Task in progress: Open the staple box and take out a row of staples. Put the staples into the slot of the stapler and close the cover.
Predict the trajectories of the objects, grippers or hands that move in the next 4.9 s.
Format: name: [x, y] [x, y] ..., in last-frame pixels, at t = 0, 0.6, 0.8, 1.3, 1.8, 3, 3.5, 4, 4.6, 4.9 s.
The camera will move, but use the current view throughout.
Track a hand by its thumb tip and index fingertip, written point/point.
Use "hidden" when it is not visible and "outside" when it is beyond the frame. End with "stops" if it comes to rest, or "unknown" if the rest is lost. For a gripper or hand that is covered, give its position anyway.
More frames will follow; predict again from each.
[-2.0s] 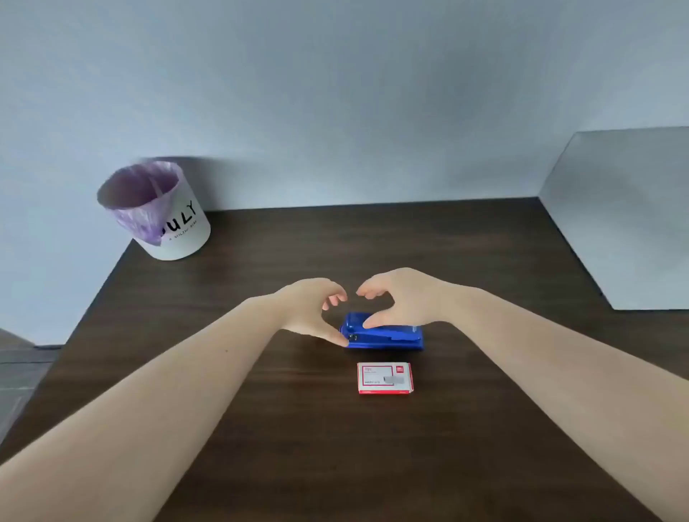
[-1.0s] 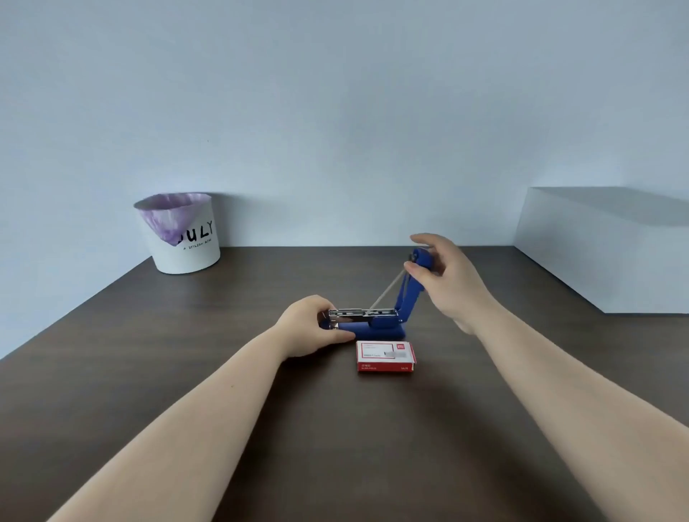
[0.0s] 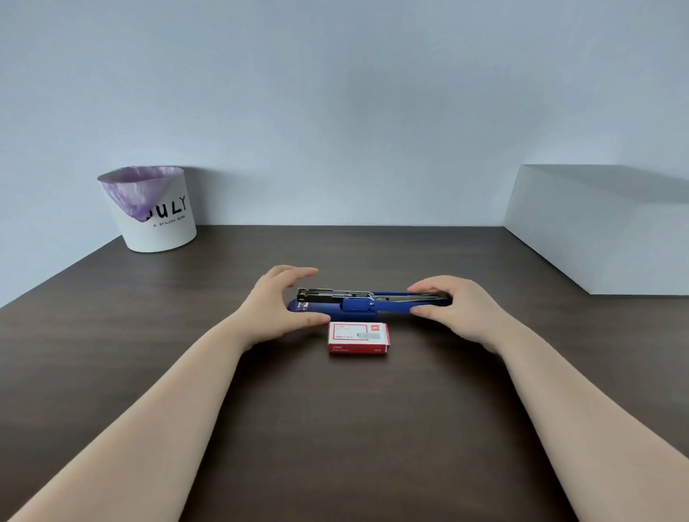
red and white staple box: [358, 337] [356, 334] [357, 333] [343, 311] [347, 312] [349, 330] [350, 336] stops
silver strip of staples: hidden hidden hidden hidden [380, 327] [401, 301] [382, 309] [382, 301] [375, 306] [372, 287]
left hand: [325, 317]/[319, 272] [360, 354]/[351, 323] [360, 352]/[353, 323] [335, 329]/[335, 297] [338, 330]/[338, 297] [343, 344]/[342, 313] [346, 354]/[343, 325] [347, 358]/[343, 325] [317, 276]/[315, 296] [301, 291]/[298, 283]
right hand: [413, 309]/[407, 290] [377, 344]/[371, 310] [376, 351]/[370, 316] [392, 334]/[390, 309] [391, 315]/[391, 300] [404, 303]/[408, 308] [384, 315]/[389, 315] [383, 305]/[391, 302] [378, 311]/[379, 307] [373, 291]/[370, 283]

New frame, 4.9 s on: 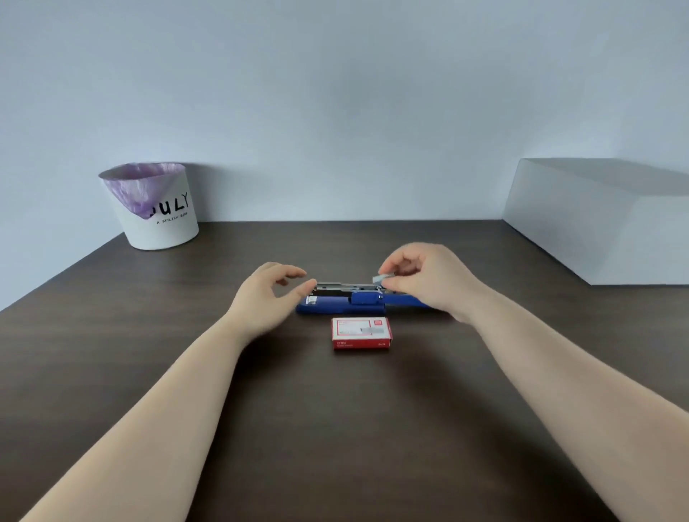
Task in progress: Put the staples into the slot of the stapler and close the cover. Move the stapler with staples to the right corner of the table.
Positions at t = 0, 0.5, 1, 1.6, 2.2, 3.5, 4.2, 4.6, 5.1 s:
blue stapler: [358, 298] [358, 298] [358, 298] [358, 298] [358, 298] [329, 291] [340, 286] [439, 266] [533, 246]
silver strip of staples: [382, 278] [362, 284] [353, 285] [355, 286] hidden hidden hidden hidden hidden
left hand: [312, 283]/[307, 275] [322, 308]/[319, 276] [321, 305]/[319, 279] [319, 305]/[318, 279] [320, 306]/[319, 280] [320, 309]/[316, 288] [323, 303]/[303, 285] [336, 276]/[328, 284] [458, 250]/[450, 257]
right hand: [383, 282]/[380, 274] [366, 287]/[361, 279] [365, 285]/[359, 282] [372, 280]/[371, 290] [342, 285]/[335, 297] [340, 277]/[333, 252] [360, 292]/[354, 273] [434, 277]/[440, 268] [529, 262]/[526, 259]

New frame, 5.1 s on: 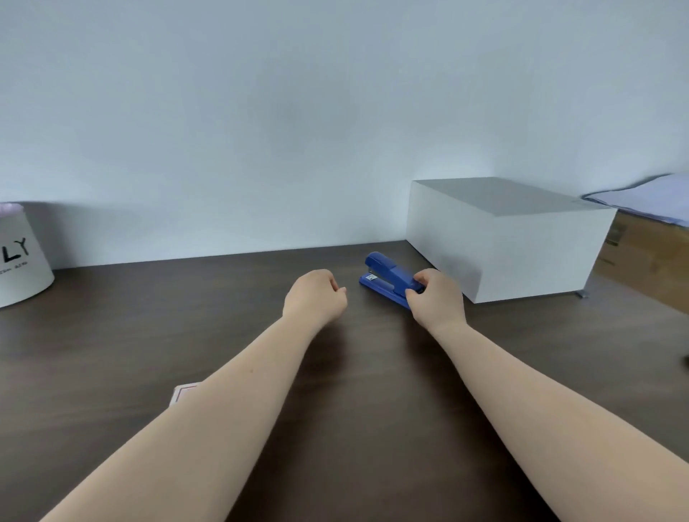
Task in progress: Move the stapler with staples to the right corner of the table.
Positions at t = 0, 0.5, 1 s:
blue stapler: [392, 281] [405, 253] [405, 243]
left hand: [341, 285]/[334, 293] [378, 279]/[374, 288] [378, 279]/[375, 286]
right hand: [413, 290]/[412, 286] [414, 255]/[418, 253] [417, 253]/[412, 245]

